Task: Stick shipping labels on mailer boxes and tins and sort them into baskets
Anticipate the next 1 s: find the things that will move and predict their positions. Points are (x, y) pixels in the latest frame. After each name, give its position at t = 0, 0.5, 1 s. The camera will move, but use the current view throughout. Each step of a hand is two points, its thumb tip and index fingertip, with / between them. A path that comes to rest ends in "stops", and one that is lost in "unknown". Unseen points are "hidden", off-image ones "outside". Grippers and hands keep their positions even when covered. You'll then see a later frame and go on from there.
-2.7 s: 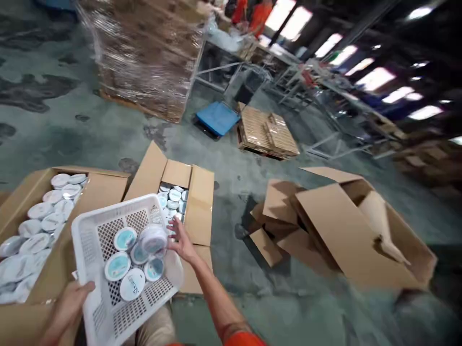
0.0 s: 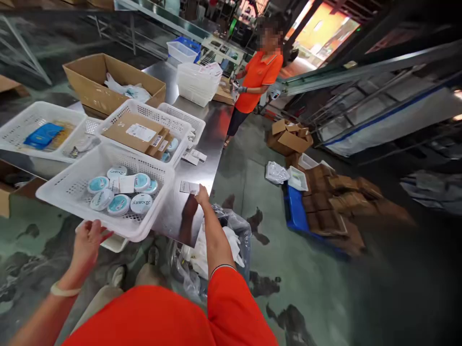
white perforated plastic basket with tins: (99, 187) (110, 190) (110, 190)
white paper slip: (115, 185) (124, 184) (124, 184)
white barcode shipping label: (189, 187) (192, 193) (180, 212)
right hand: (194, 196)/(198, 185) (192, 196)/(195, 196) (181, 219)/(184, 214)

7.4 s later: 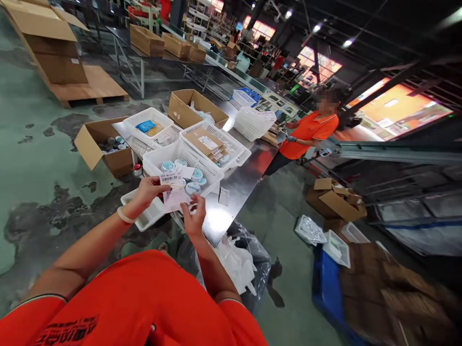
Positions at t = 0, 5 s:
white barcode shipping label: (174, 190) (27, 99)
empty white plastic basket: (143, 209) (78, 116)
left hand: (176, 187)/(169, 185) (30, 96)/(29, 100)
right hand: (181, 202)/(185, 196) (66, 120)/(65, 123)

